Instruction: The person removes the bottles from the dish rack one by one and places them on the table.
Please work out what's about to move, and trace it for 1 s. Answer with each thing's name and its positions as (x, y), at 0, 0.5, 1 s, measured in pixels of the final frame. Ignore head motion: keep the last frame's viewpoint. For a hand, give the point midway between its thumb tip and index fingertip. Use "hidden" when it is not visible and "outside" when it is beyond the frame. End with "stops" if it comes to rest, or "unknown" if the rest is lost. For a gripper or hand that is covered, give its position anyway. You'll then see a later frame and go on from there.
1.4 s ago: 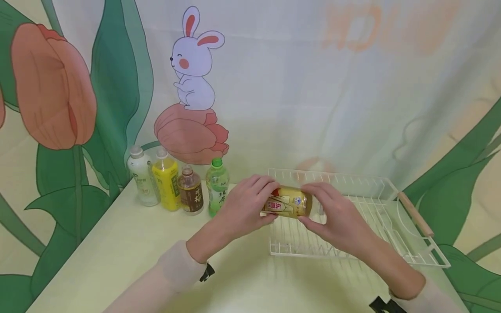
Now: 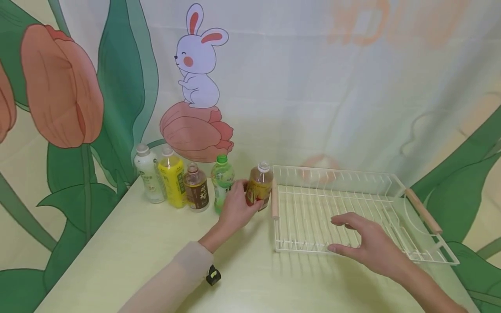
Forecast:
right hand: (323, 228) (322, 237) (321, 239)

